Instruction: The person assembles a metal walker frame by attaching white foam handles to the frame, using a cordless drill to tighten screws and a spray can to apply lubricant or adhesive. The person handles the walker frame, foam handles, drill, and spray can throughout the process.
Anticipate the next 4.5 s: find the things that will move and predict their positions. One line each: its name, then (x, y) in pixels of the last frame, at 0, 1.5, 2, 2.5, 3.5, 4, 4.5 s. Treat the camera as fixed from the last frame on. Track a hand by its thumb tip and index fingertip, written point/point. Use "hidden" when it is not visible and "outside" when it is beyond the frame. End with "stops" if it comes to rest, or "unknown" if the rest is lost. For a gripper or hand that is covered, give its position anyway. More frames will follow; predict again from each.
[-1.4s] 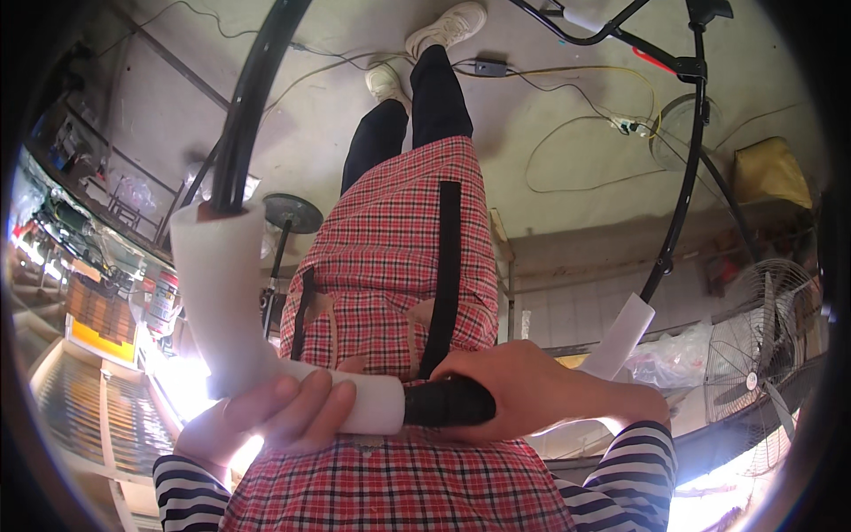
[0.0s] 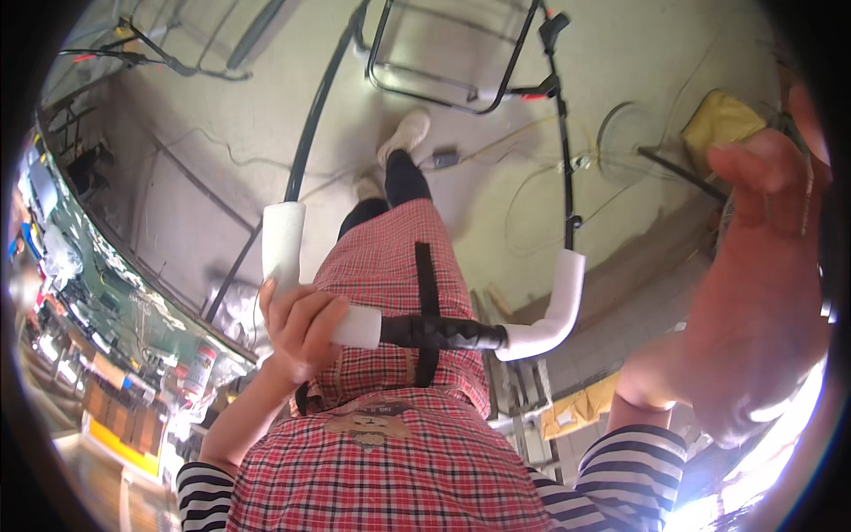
black metal walker frame with white foam handles: (432, 332) (453, 123) (453, 123) (453, 123) (458, 123) (463, 121) (466, 129)

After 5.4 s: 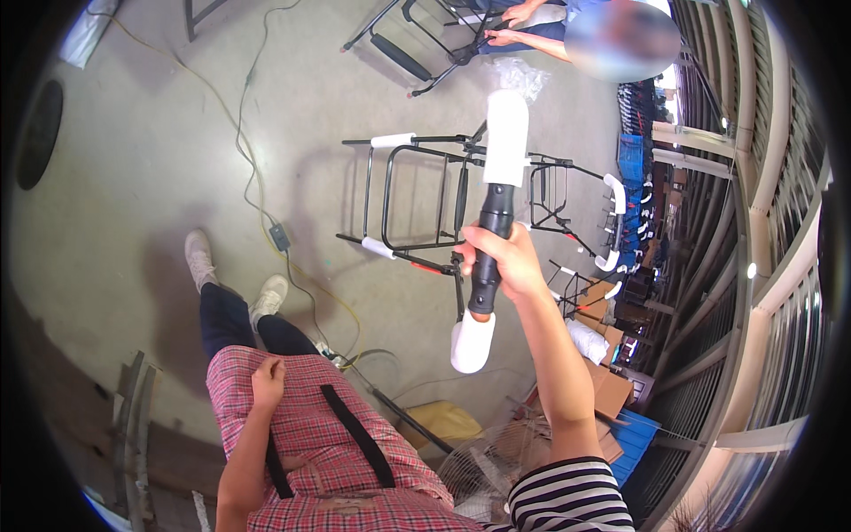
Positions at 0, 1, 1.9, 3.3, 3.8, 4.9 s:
black metal walker frame with white foam handles: (460, 219) (452, 211) (442, 205) stops
left hand: (281, 365)/(279, 362) (246, 380)/(243, 376) (223, 383)/(221, 379) (220, 374)/(215, 368) (193, 360)/(189, 352) (158, 311)/(156, 310)
right hand: (469, 232)/(470, 240) (494, 211)/(463, 226) (495, 222)/(453, 227) (445, 211)/(439, 207) (463, 217)/(445, 217) (446, 238)/(442, 239)

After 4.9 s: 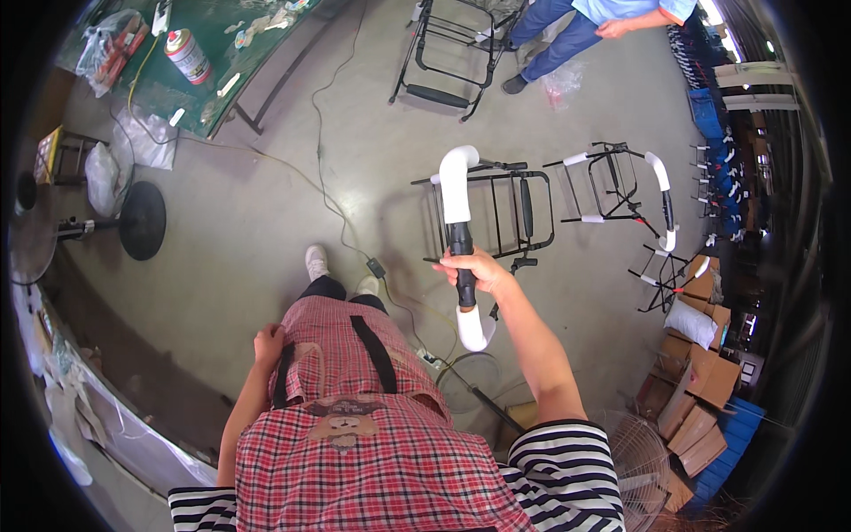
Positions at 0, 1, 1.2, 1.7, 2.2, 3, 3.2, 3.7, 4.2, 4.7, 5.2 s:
black metal walker frame with white foam handles: (476, 226) (474, 240) (476, 237) (476, 229) (469, 223) (473, 226) (477, 228) (481, 236) (490, 239) (485, 235) (482, 234)
left hand: (281, 327)/(279, 328) (285, 357)/(283, 357) (286, 351)/(284, 351) (285, 340)/(284, 340) (286, 336)/(284, 337) (281, 335)/(279, 334) (281, 331)/(279, 330) (271, 339)/(270, 339) (272, 332)/(271, 331) (272, 334)/(271, 334) (268, 339)/(267, 339)

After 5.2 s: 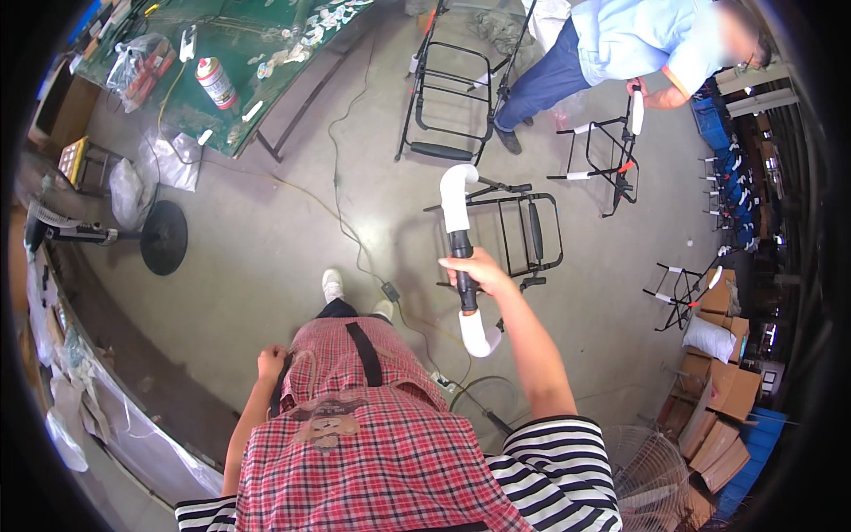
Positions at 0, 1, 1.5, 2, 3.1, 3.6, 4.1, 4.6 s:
black metal walker frame with white foam handles: (484, 245) (508, 256) stops
left hand: (283, 349)/(282, 349) (455, 260)/(457, 257) (436, 260)/(455, 255) (440, 259)/(452, 260) (434, 250)/(454, 247) (445, 250)/(469, 252) (441, 257)/(455, 255) (431, 262)/(439, 259)
right hand: (444, 262)/(450, 262) (467, 379)/(468, 369) (397, 388)/(396, 382) (404, 390)/(406, 385) (387, 390)/(393, 385) (387, 389)/(394, 384) (385, 386)/(392, 379) (373, 401)/(379, 397)

